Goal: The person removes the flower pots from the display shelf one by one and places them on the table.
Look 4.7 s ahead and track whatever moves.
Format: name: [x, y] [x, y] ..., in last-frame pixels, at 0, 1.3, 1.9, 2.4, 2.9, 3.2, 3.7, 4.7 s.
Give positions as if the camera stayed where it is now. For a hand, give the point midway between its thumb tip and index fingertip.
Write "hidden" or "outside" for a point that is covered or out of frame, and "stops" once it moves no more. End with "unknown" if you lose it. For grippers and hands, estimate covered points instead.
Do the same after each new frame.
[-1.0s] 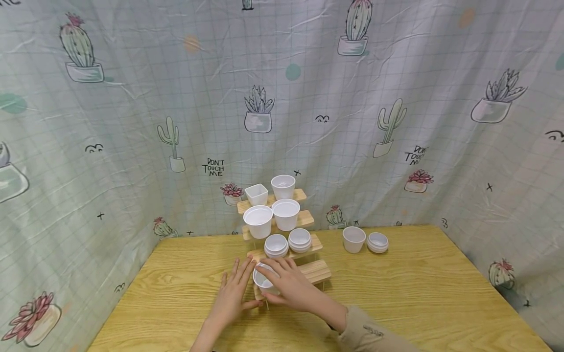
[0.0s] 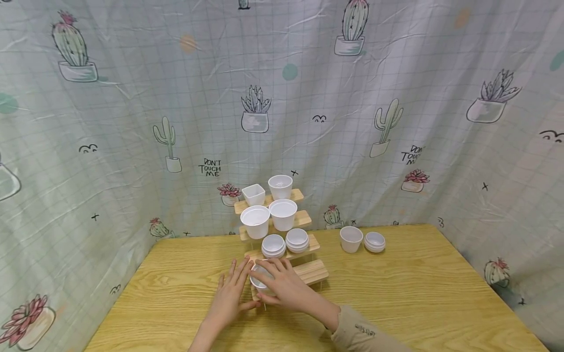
white tapered round flower pot: [264, 278] [273, 280] [278, 281] [282, 283] [292, 284] [301, 283] [315, 278] [335, 263]
right hand: [251, 285] [260, 287] [264, 289] [268, 291] [277, 291] [286, 290] [301, 286] [323, 268]

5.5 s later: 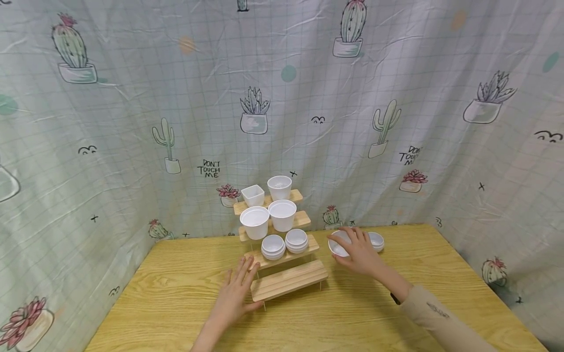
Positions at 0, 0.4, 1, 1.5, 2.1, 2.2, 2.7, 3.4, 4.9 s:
white tapered round flower pot: [340, 244] [333, 237] [327, 233] [326, 235] [326, 240] stops
right hand: [329, 247] [323, 239] [316, 232] [315, 232] [317, 237] [317, 237] [316, 240] [316, 239] [321, 240]

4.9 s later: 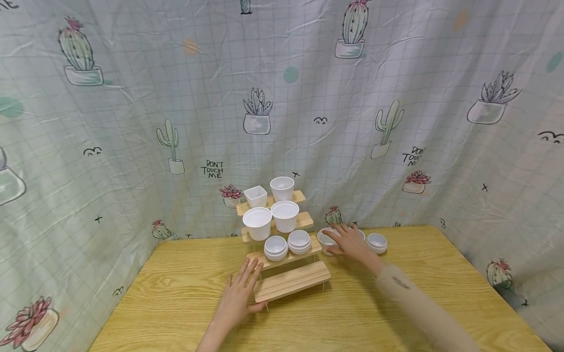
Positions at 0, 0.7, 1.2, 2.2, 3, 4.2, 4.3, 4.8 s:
right hand: [324, 241] [329, 248] [324, 251] [306, 248] [293, 242] stops

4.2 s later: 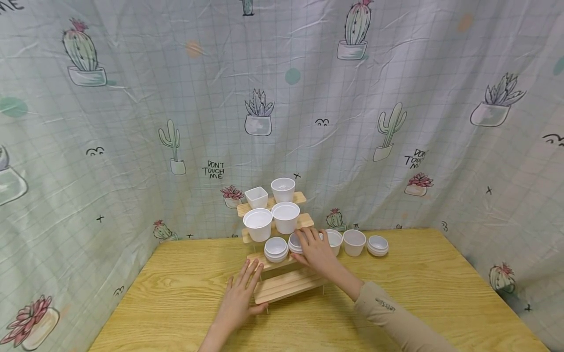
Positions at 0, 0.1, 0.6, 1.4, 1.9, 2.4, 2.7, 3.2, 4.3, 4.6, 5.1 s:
small white ribbed bowl-shaped pot: [300, 243] [300, 244] [300, 245] [307, 251] [316, 255] [328, 259] [334, 259] [344, 259] [343, 261] [342, 264] [340, 265]
right hand: [291, 243] [291, 243] [292, 243] [297, 250] [305, 255] [318, 258] [324, 259] [334, 259] [334, 262] stops

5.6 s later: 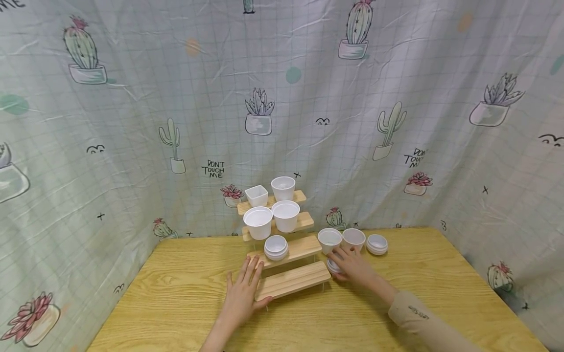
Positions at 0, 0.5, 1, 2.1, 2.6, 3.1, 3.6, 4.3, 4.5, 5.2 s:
right hand: [328, 266] [328, 265] [328, 266] [334, 266] [324, 268] [312, 271] [302, 268] [288, 262] [283, 260] [273, 255]

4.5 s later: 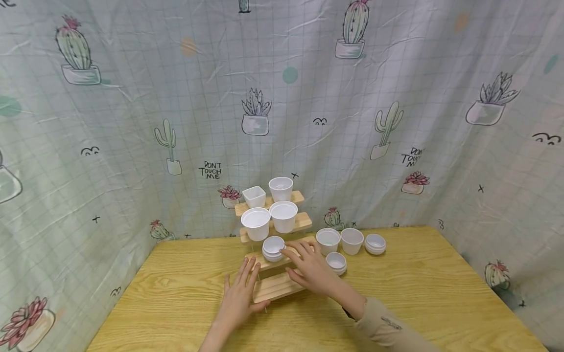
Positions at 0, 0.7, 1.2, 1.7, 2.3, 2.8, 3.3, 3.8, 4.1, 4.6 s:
small white ribbed bowl-shaped pot: [273, 248] [273, 248] [273, 251] [273, 250] [273, 250] [277, 252] [280, 254] [286, 257] [290, 259] [297, 261]
right hand: [281, 261] [271, 257] [266, 255] [266, 253] [265, 253] [267, 253] [270, 256] [276, 260] [279, 262] [287, 264]

